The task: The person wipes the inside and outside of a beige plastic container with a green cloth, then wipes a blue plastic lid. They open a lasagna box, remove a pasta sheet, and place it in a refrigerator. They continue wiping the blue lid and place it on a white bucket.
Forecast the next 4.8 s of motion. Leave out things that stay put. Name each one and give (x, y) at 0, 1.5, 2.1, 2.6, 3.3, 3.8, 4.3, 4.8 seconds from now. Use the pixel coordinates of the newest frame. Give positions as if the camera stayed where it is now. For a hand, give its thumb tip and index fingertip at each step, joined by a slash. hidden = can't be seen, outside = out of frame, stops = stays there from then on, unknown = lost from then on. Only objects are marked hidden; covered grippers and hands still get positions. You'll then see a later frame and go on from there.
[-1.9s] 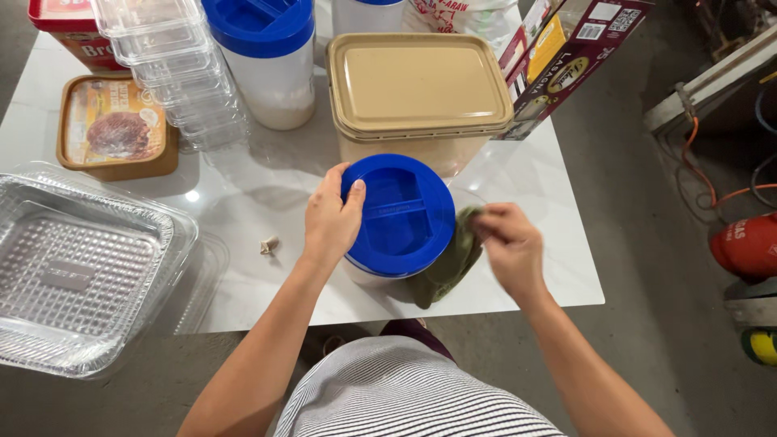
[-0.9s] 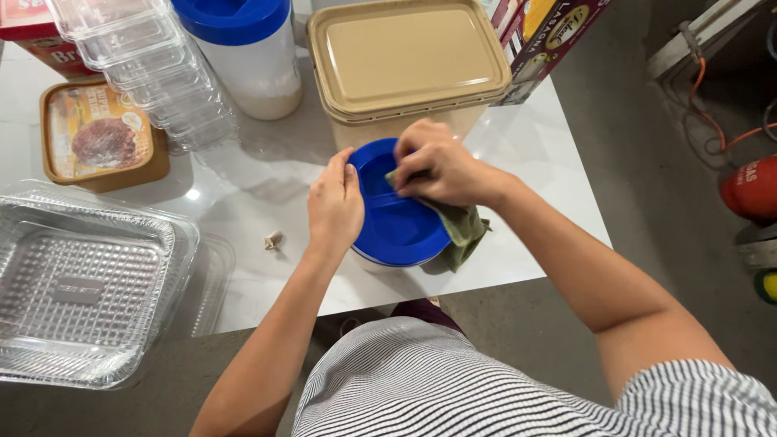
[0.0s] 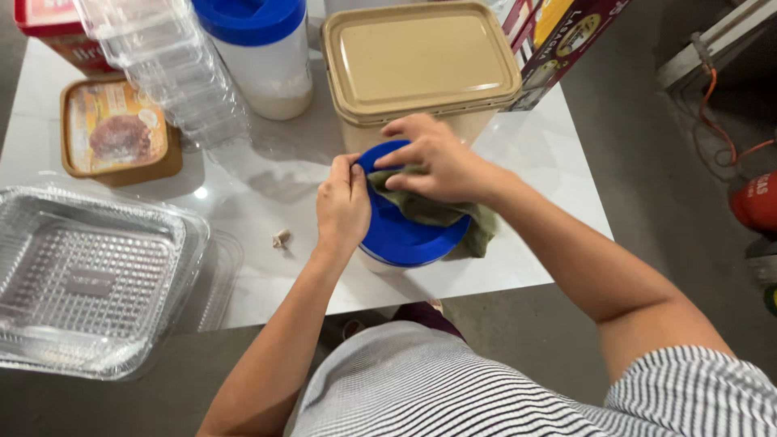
round blue plastic lid: (409, 209) (424, 190) (485, 235) (527, 189) (579, 175) (529, 176) (504, 208) (506, 204)
translucent round plastic tub with orange packet: (401, 250) (421, 229) (425, 255) (426, 253) (301, 199) (388, 185) stops
green cloth: (439, 211) (481, 215) (523, 220) (523, 220) (523, 220) (523, 220) (516, 197) (529, 210)
left hand: (356, 164)/(360, 159) (381, 164)/(356, 147) (390, 176)/(412, 181) (438, 195)/(437, 184) (269, 168)/(232, 163) (546, 211)/(500, 176) (479, 233)/(461, 203) (489, 234)/(475, 203)
right hand: (406, 178)/(392, 165) (504, 143)/(497, 126) (447, 235)/(448, 230) (537, 225)/(519, 221) (572, 172)/(564, 162) (505, 192)/(493, 174) (552, 153)/(557, 152) (492, 186)/(492, 184)

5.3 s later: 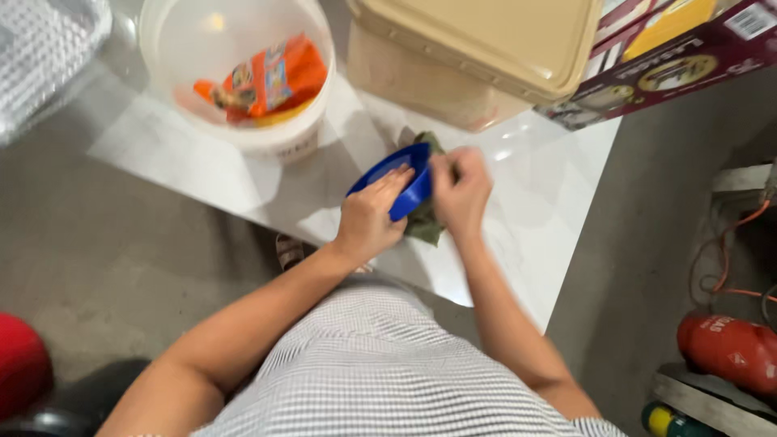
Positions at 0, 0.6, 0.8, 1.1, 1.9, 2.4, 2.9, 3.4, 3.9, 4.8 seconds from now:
round blue plastic lid: (395, 181) (396, 192) (352, 232) (383, 186) (368, 192) (363, 187) (360, 199) (353, 185) (391, 181) (85, 338)
green cloth: (424, 204) (424, 205) (427, 172) (420, 177) (429, 177) (428, 180) (431, 179) (429, 184) (466, 192) (303, 286)
left hand: (400, 215)/(409, 172) (392, 232)/(388, 177) (385, 221)/(373, 178) (379, 222)/(386, 173) (354, 231)/(362, 183) (363, 217)/(361, 161) (359, 224)/(367, 167) (348, 221)/(359, 167) (359, 194)/(365, 165) (87, 388)/(60, 331)
right hand: (430, 163)/(434, 161) (429, 145)/(427, 151) (379, 197)/(379, 183) (401, 163)/(401, 163) (401, 161)/(394, 163) (380, 185)/(381, 172) (391, 162)/(394, 153) (389, 172)/(392, 161) (486, 155)/(482, 158) (219, 187)/(203, 179)

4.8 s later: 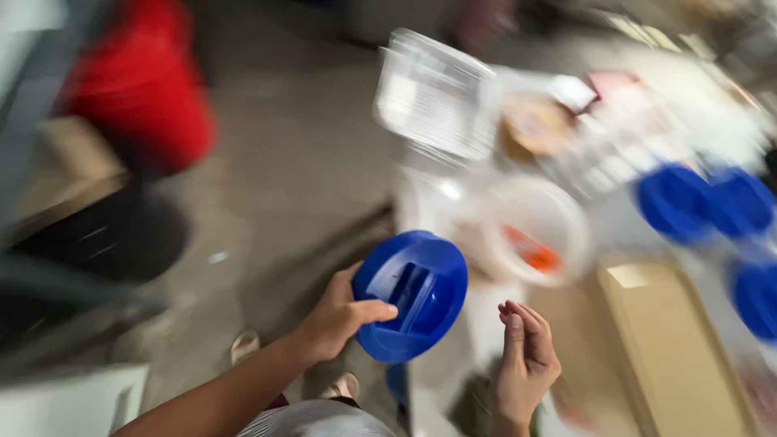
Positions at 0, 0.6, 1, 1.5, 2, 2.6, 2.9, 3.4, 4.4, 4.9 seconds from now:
round blue plastic lid: (410, 295) outside outside outside outside outside outside outside (284, 361) outside
green cloth: (476, 407) (476, 407) (476, 407) (476, 407) (476, 407) (476, 407) (476, 407) (476, 407) (476, 407) outside
left hand: (390, 311)/(400, 279) outside outside outside outside outside outside outside (242, 370)/(276, 341) (489, 436)/(509, 409)
right hand: (514, 318)/(510, 307) outside outside unknown

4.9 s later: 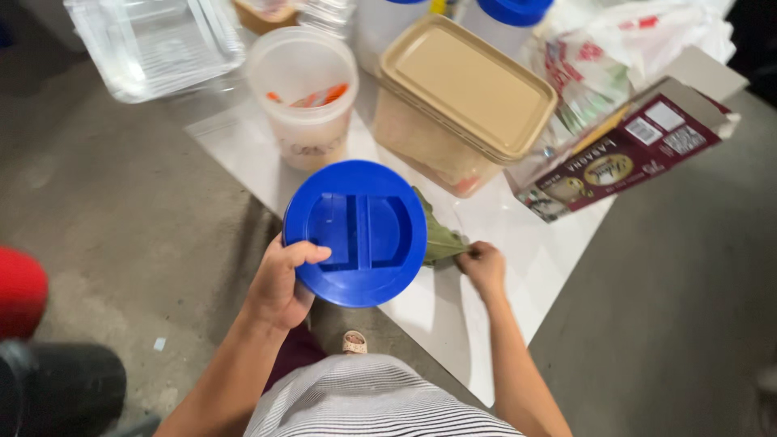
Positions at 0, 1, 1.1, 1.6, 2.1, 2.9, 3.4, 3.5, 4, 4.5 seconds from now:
round blue plastic lid: (356, 232) (381, 125) (377, 129) (386, 152) (387, 126) (393, 121) (391, 121) (393, 119) (389, 121) (394, 128)
green cloth: (437, 237) (397, 175) (394, 174) (419, 163) (437, 217) (383, 155) (480, 199) (501, 233) (419, 179) (422, 187)
left hand: (323, 250)/(332, 220) (357, 160)/(375, 119) (356, 161)/(373, 118) (369, 160)/(392, 139) (349, 137)/(371, 120) (362, 157)/(378, 137) (348, 125)/(376, 111) (346, 125)/(375, 108) (356, 147)/(372, 121) (356, 157)/(377, 130)
right hand: (462, 256)/(465, 254) (414, 143)/(413, 147) (413, 145)/(410, 141) (413, 160)/(418, 154) (476, 223)/(501, 208) (390, 154)/(416, 118) (529, 218)/(575, 191) (548, 234)/(550, 221) (434, 174)/(449, 164) (418, 170)/(450, 152)

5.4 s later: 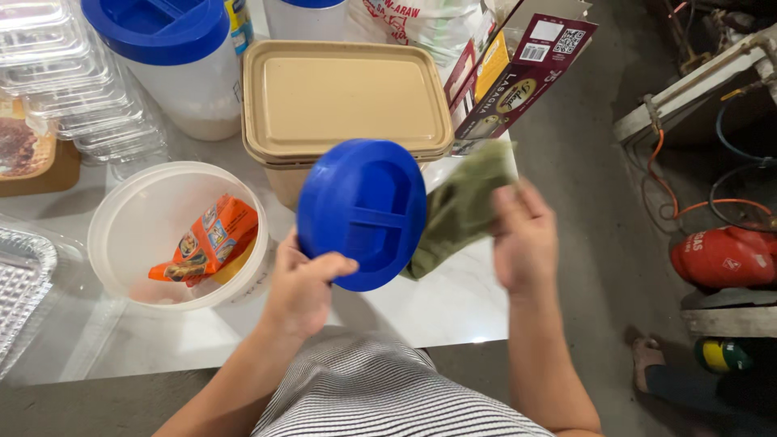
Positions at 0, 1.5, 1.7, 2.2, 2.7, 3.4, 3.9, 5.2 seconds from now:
round blue plastic lid: (362, 215) (382, 265) (381, 284) (373, 281) (364, 286) (369, 218) (330, 183) (376, 269)
green cloth: (461, 206) (431, 240) (420, 277) (416, 287) (412, 287) (488, 247) (463, 231) (415, 228)
left hand: (349, 264)/(338, 219) (353, 270)/(361, 235) (357, 283)/(368, 246) (362, 297)/(369, 248) (353, 284)/(364, 238) (308, 242)/(335, 215) (331, 253)/(314, 218) (351, 254)/(338, 200)
right hand: (495, 193)/(490, 181) (418, 236)/(408, 181) (407, 243)/(388, 201) (397, 247)/(402, 201) (400, 247)/(389, 199) (505, 193)/(470, 176) (521, 190)/(532, 195) (406, 238)/(407, 204)

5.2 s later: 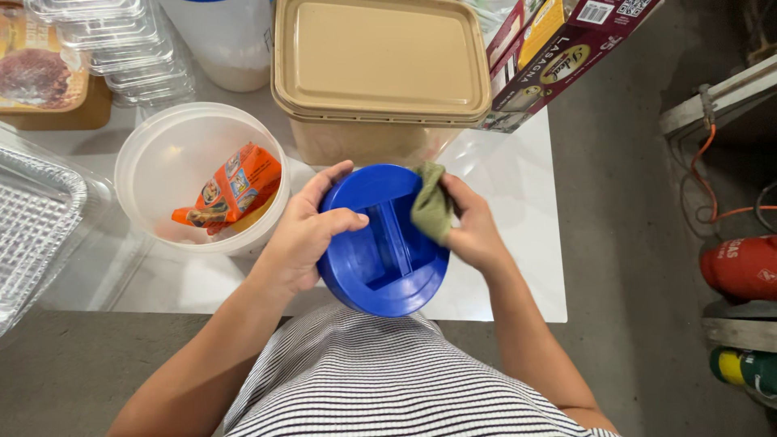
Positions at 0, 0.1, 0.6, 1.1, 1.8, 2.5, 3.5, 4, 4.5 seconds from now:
round blue plastic lid: (385, 240) (390, 244) (389, 241) (392, 188) (359, 191) (358, 203) (340, 205) (359, 214) (344, 190)
green cloth: (431, 204) (425, 201) (423, 182) (417, 224) (460, 197) (406, 250) (414, 235) (392, 219) (440, 199)
left hand: (362, 220)/(355, 164) (374, 227)/(364, 170) (379, 236)/(360, 172) (385, 233)/(353, 161) (326, 207)/(296, 130) (348, 227)/(304, 142) (319, 218)/(287, 138) (353, 235)/(329, 155) (315, 207)/(289, 125)
right hand: (420, 213)/(426, 177) (417, 205)/(427, 173) (430, 182)/(429, 165) (421, 214)/(417, 183) (452, 181)/(453, 157) (418, 237)/(414, 223) (431, 193)/(427, 184) (401, 180)/(402, 169) (471, 167)/(458, 160)

